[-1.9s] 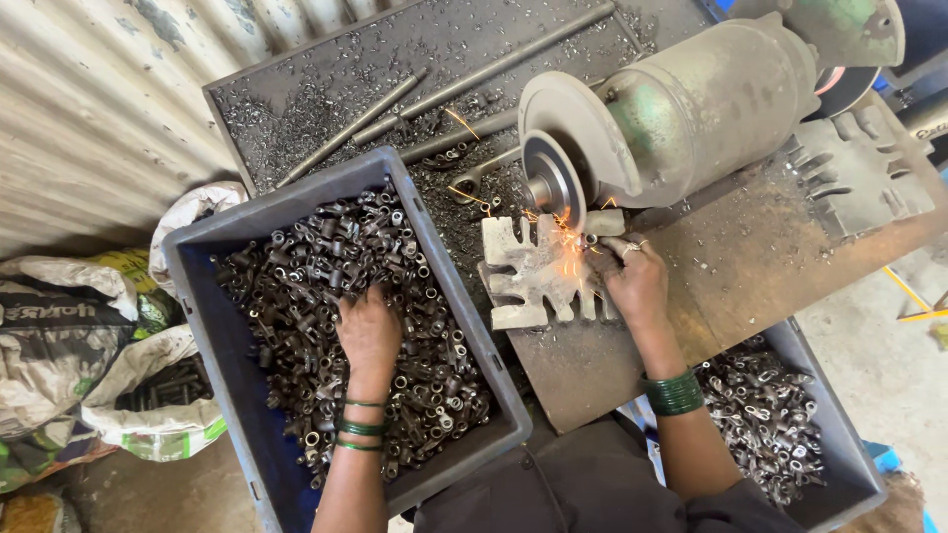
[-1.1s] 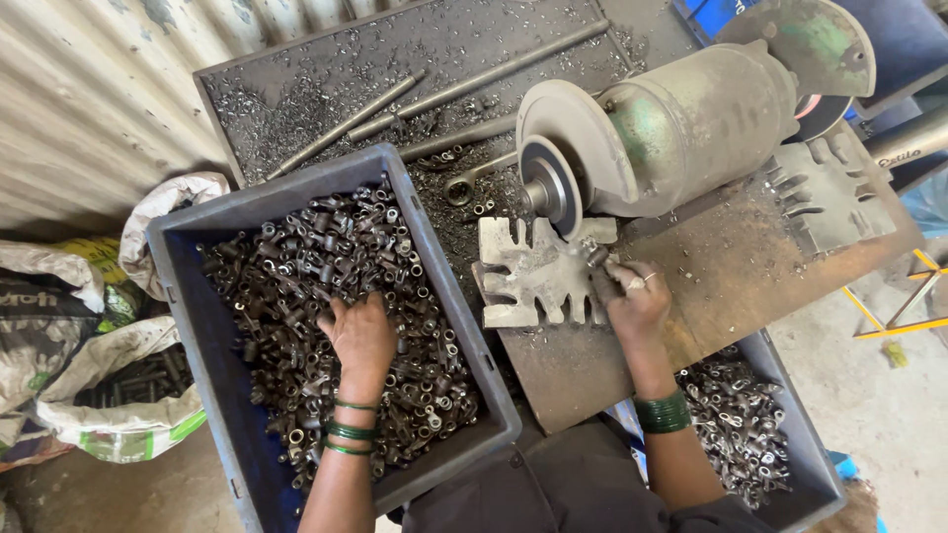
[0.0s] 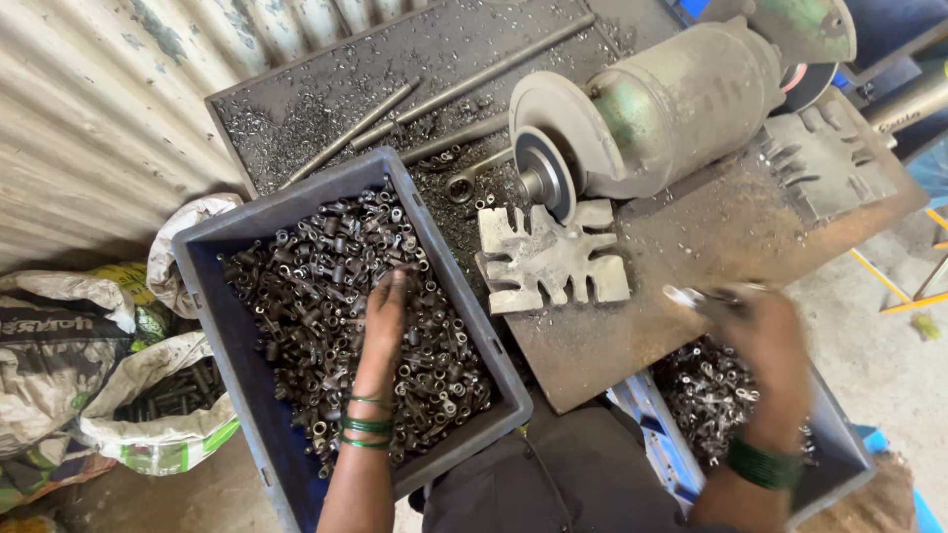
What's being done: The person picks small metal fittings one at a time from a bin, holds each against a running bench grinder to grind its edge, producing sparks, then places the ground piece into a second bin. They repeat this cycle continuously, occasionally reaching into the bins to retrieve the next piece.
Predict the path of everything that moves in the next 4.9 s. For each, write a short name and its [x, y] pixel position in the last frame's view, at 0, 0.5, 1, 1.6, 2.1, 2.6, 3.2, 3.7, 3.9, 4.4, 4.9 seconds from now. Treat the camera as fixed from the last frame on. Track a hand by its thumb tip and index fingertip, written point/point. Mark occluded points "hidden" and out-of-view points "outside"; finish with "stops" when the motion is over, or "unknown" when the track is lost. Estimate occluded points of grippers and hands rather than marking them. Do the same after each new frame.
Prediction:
small metal fitting: hidden [499, 358] [503, 435] [494, 421] [535, 402] [606, 384] [681, 354] [634, 377] [615, 372] [585, 377] hidden
left hand: [401, 274]/[417, 274] [534, 359]/[533, 335] [521, 420]/[523, 400] [514, 410]/[507, 395] [549, 396]/[545, 375] [619, 364]/[620, 347] [685, 350]/[674, 334] [645, 359]/[636, 348] [629, 360]/[619, 340] [594, 376]/[582, 354] [516, 378]/[509, 337]
right hand: [704, 304]/[714, 284] [565, 350]/[583, 336] [528, 407]/[557, 395] [530, 385]/[543, 380] [553, 368]/[564, 345] [627, 332]/[634, 323] [666, 322]/[666, 315] [642, 344]/[648, 331] [622, 354]/[636, 336] [591, 343]/[598, 330] [620, 294]/[631, 276]

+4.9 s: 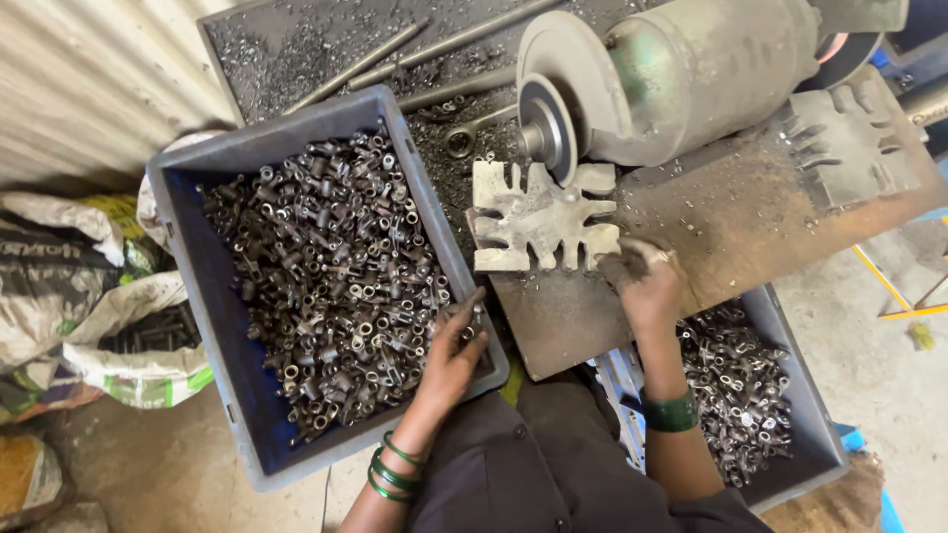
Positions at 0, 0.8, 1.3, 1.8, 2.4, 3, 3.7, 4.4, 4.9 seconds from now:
small metal fitting: hidden hidden hidden hidden [504, 306] [565, 215] [572, 182] [568, 176] [576, 187]
handful of metal fittings: hidden hidden hidden hidden hidden hidden hidden [425, 335] [387, 345]
left hand: [484, 336]/[481, 294] [472, 282]/[468, 261] [477, 283]/[477, 258] [503, 295]/[519, 248] [515, 320]/[502, 262] [438, 363]/[398, 282] [423, 359]/[417, 301] [435, 350]/[425, 305] [371, 314]/[383, 307]
right hand: [603, 260]/[617, 243] [583, 271]/[606, 215] [594, 268]/[614, 215] [609, 268]/[604, 244] [527, 318]/[519, 290] [579, 234]/[587, 213] [581, 199]/[590, 184] [579, 188]/[588, 174] [576, 210]/[588, 201]

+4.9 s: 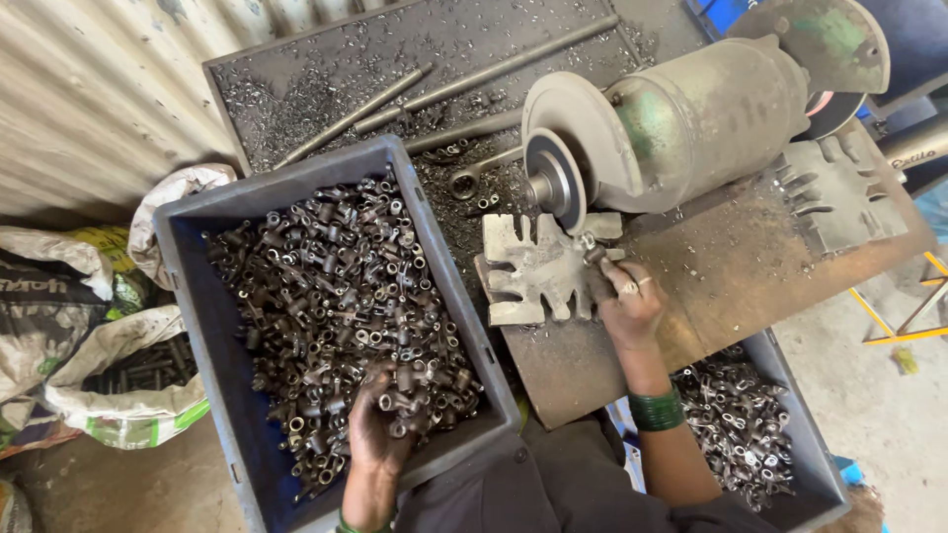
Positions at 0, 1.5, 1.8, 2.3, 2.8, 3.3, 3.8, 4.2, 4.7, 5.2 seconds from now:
small metal fitting: [591, 247] [583, 257] [576, 238] [610, 264] hidden hidden hidden hidden hidden hidden
handful of metal fittings: [403, 410] [436, 393] [435, 390] [428, 396] [377, 403] hidden hidden hidden hidden hidden
left hand: [386, 378]/[398, 369] [407, 364]/[422, 363] [404, 363]/[420, 362] [392, 364]/[414, 372] [328, 362]/[355, 383] [368, 309]/[386, 328] [388, 303]/[401, 319] [391, 310]/[402, 324] [392, 318]/[403, 328] [402, 319]/[411, 326]
right hand: [591, 269]/[603, 261] [594, 269]/[600, 257] [595, 251]/[595, 240] [634, 285]/[629, 268] [678, 362]/[684, 339] [407, 358]/[404, 341] [410, 342]/[414, 341] [409, 352]/[403, 342] [417, 343]/[428, 336] [417, 347]/[409, 336]

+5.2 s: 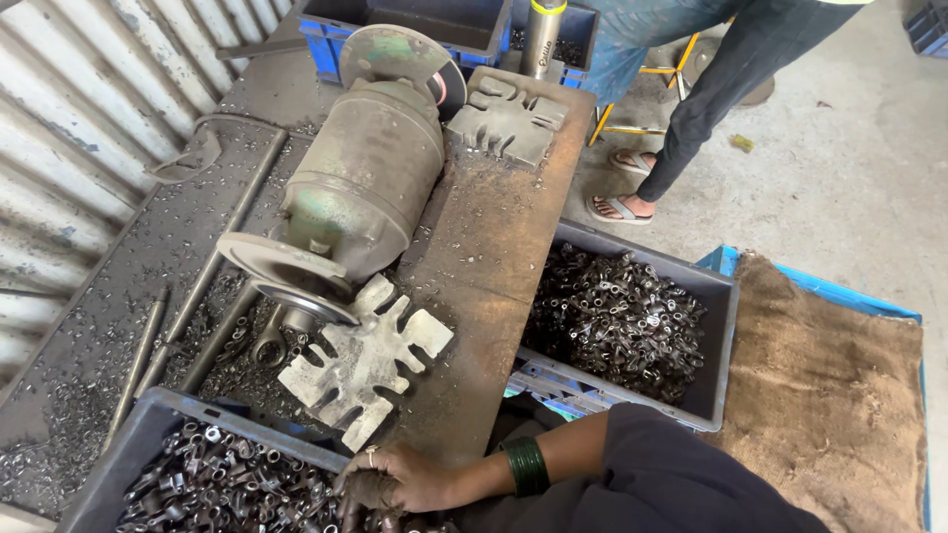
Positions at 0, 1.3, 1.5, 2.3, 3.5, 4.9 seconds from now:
handful of metal fittings: hidden [408, 515] [408, 510] [426, 500] [432, 496] [428, 489]
small metal fitting: hidden [424, 475] [431, 474] [409, 298] [392, 293] [397, 295]
left hand: [346, 473]/[362, 468] [410, 475]/[420, 489] [414, 471]/[423, 484] [396, 494]/[395, 482] [407, 482]/[404, 474] [433, 472]/[406, 462]
right hand: [352, 493]/[340, 491] [436, 479]/[414, 453] [438, 483]/[418, 459] [425, 314]/[421, 296] [400, 294]/[401, 279] [409, 302]/[417, 285]

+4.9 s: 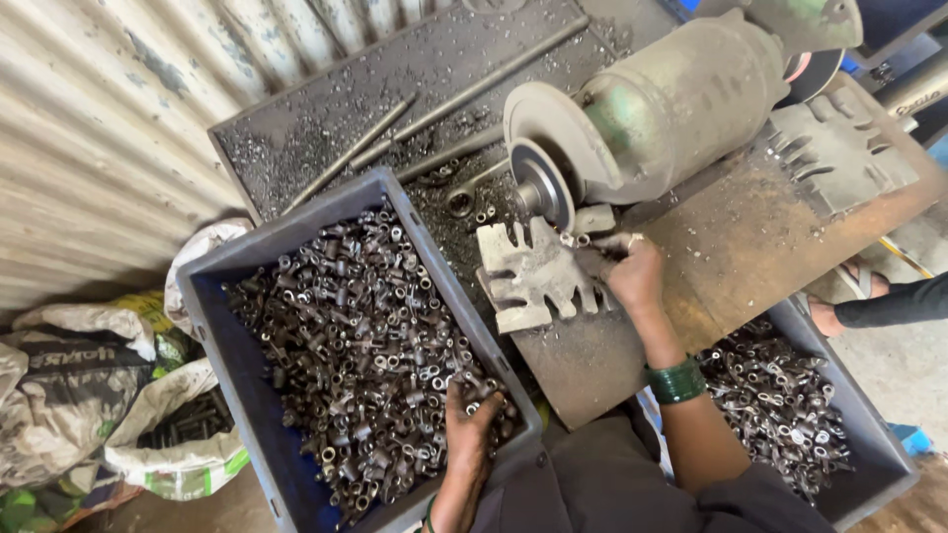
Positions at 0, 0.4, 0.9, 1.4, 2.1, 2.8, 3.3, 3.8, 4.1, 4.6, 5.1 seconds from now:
handful of metal fittings: [486, 404] [485, 395] [484, 415] [496, 419] [495, 398] [470, 412] [476, 409] [470, 398] [467, 395] [463, 400] [440, 420]
small metal fitting: [575, 240] [600, 239] hidden hidden hidden hidden hidden hidden hidden hidden hidden
small metal fitting: hidden hidden hidden [514, 392] [582, 277] [578, 233] [572, 236] [576, 248] [566, 233] [583, 244] [695, 300]
left hand: [500, 396]/[483, 371] [498, 393]/[490, 362] [490, 408]/[491, 384] [502, 401]/[509, 378] [479, 375]/[484, 355] [464, 396]/[466, 369] [466, 395]/[467, 371] [475, 394]/[457, 367] [471, 391]/[453, 360] [462, 400]/[451, 359] [430, 413]/[429, 370]
right hand: [581, 254]/[596, 244] [606, 247]/[620, 237] [740, 337]/[741, 315] [524, 408]/[524, 387] [582, 301]/[587, 279] [587, 246]/[598, 232] [583, 249]/[595, 237] [583, 263]/[589, 253] [578, 248]/[589, 235] [585, 263]/[598, 253] [701, 309]/[704, 291]

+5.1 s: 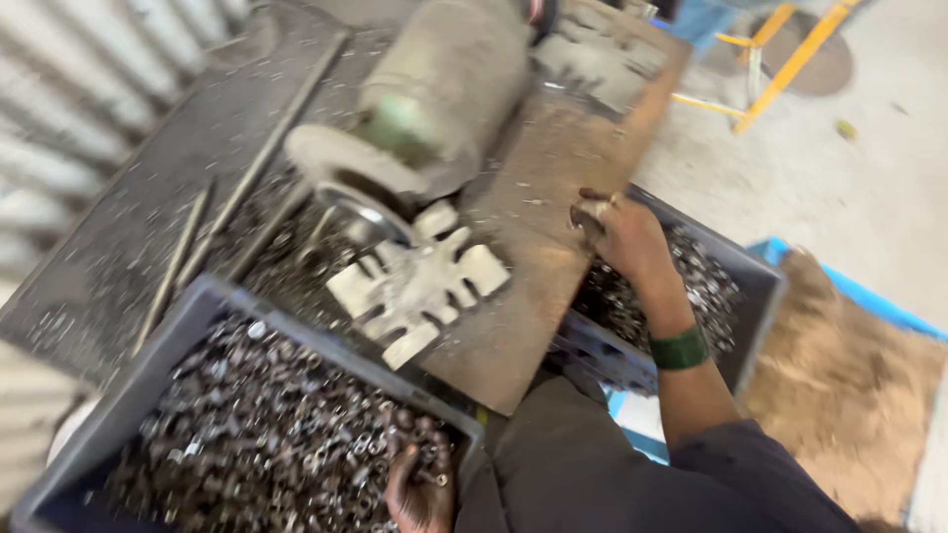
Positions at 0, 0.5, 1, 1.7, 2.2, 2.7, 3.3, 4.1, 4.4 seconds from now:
handful of metal fittings: [425, 452] [414, 460] hidden hidden [472, 424] [472, 399] [477, 410] [448, 410] [443, 407]
small metal fitting: hidden hidden hidden hidden hidden [462, 372] [465, 364] [453, 222] [449, 220]
left hand: [412, 451]/[390, 413] [395, 443]/[388, 420] [424, 432]/[409, 413] [427, 432]/[417, 420] [461, 405]/[448, 377] [456, 378]/[462, 364] [442, 383]/[466, 376] [429, 399]/[422, 379] [425, 399]/[417, 379]
right hand: [585, 227]/[578, 211] [544, 268]/[540, 254] [421, 418]/[426, 401] [418, 412]/[414, 406] [475, 371]/[477, 360] [483, 370]/[454, 355] [489, 352]/[459, 337] [470, 232]/[471, 217] [467, 223]/[467, 207]

